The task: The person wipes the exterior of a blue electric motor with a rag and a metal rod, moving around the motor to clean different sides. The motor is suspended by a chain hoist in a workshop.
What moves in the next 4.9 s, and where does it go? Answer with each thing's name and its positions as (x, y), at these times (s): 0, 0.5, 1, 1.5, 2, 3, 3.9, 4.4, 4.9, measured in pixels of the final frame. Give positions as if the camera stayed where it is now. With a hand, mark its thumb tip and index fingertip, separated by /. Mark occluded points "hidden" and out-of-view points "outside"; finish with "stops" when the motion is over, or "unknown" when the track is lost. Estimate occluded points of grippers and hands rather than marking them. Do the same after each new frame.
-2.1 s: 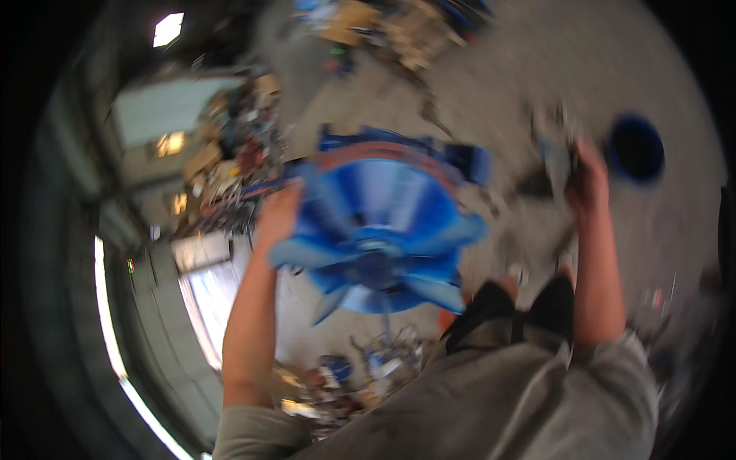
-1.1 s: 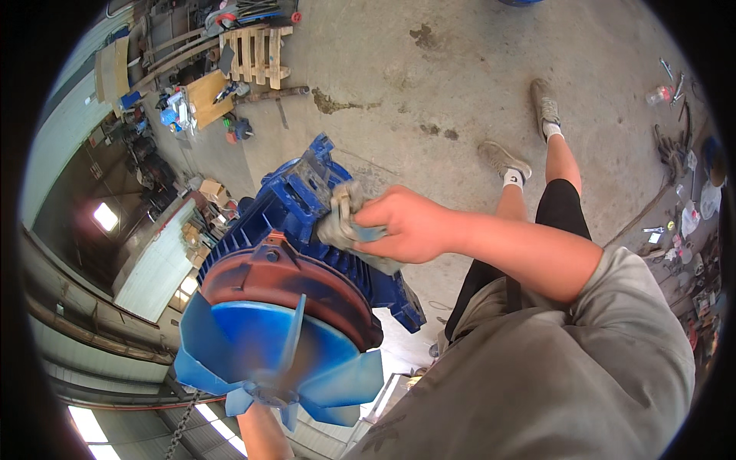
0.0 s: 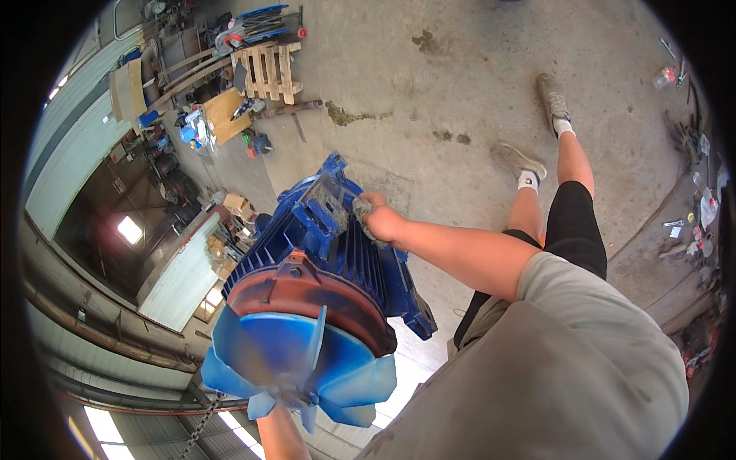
dirty grey-beige rag: (366, 214) (359, 233) (382, 260) (392, 224) (399, 245) (418, 206) (274, 434) (330, 352) (311, 383)
long thin metal rod: hidden hidden hidden hidden hidden (239, 316) (325, 399) (348, 360) (316, 407)
blue electric motor with fan: (316, 264) (316, 261) (316, 264) (312, 260) (309, 260) (312, 227) (306, 255) stops
left hand: (244, 343)/(255, 340) (245, 331)/(258, 328) (240, 326)/(254, 324) (233, 324)/(248, 322) (230, 320)/(245, 319) (228, 263)/(255, 261) (296, 395)/(289, 375) (331, 356)/(315, 348) (310, 392)/(298, 368)
right hand: (359, 209)/(363, 198) (351, 240)/(355, 225) (372, 257)/(387, 270) (391, 221)/(389, 210) (402, 249)/(405, 241) (421, 218)/(413, 187) (299, 450)/(221, 437) (350, 392)/(311, 383) (326, 424)/(306, 406)

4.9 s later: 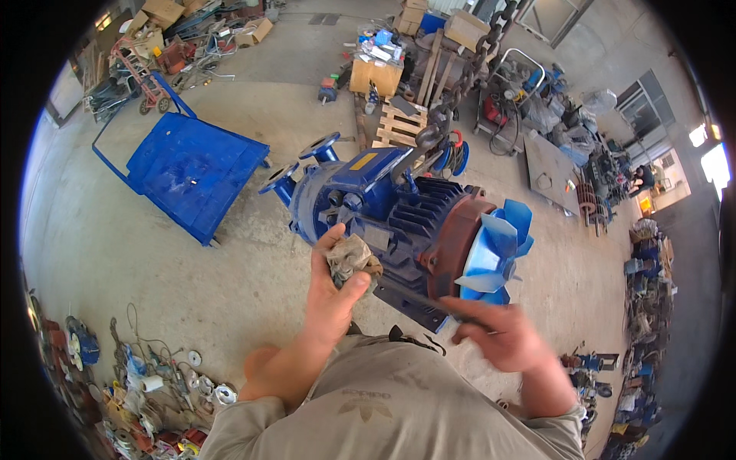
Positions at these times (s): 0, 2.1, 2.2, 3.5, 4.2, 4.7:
dirty grey-beige rag: (353, 261) (418, 249) (421, 248) (411, 238) (417, 229) (384, 213)
long thin metal rod: (443, 310) (467, 259) (468, 259) (463, 250) (458, 239) (402, 225)
left hand: (361, 269)/(345, 228) (427, 288)/(422, 255) (430, 287)/(427, 258) (427, 268)/(412, 246) (433, 251)/(422, 229) (403, 231)/(392, 210)
right hand: (461, 332)/(449, 301) (534, 284)/(508, 265) (533, 284)/(508, 265) (527, 266)/(502, 249) (510, 256)/(481, 238) (437, 260)/(425, 238)

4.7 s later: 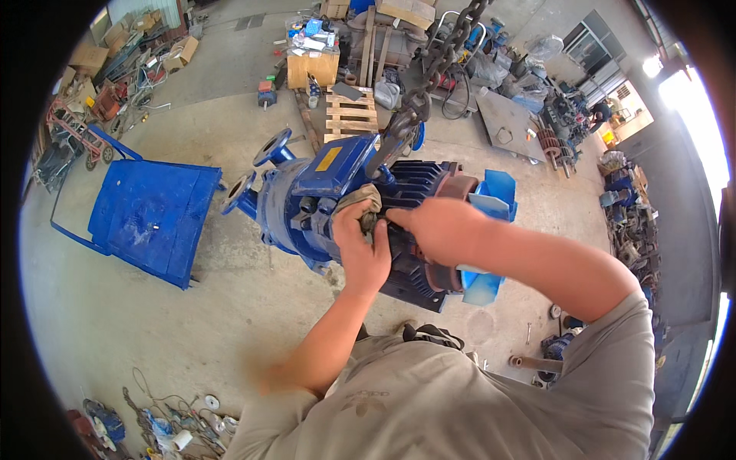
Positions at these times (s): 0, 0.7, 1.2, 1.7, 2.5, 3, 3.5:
dirty grey-beige rag: (361, 207) (380, 211) (269, 274) (318, 271) (383, 247) (390, 224) (371, 204)
long thin metal rod: (383, 215) (484, 223) (510, 242) (459, 209) (372, 183) (381, 105) (401, 93)
left hand: (385, 222)/(369, 201) (371, 231)/(382, 211) (242, 255)/(246, 251) (292, 264)/(286, 235) (327, 249)/(328, 235) (326, 251)/(331, 232) (267, 233)/(261, 222)
right hand: (430, 243)/(411, 223) (568, 241)/(540, 218) (590, 259)/(572, 235) (545, 219)/(538, 210) (445, 212)/(442, 200) (459, 160)/(455, 152) (480, 167)/(478, 160)

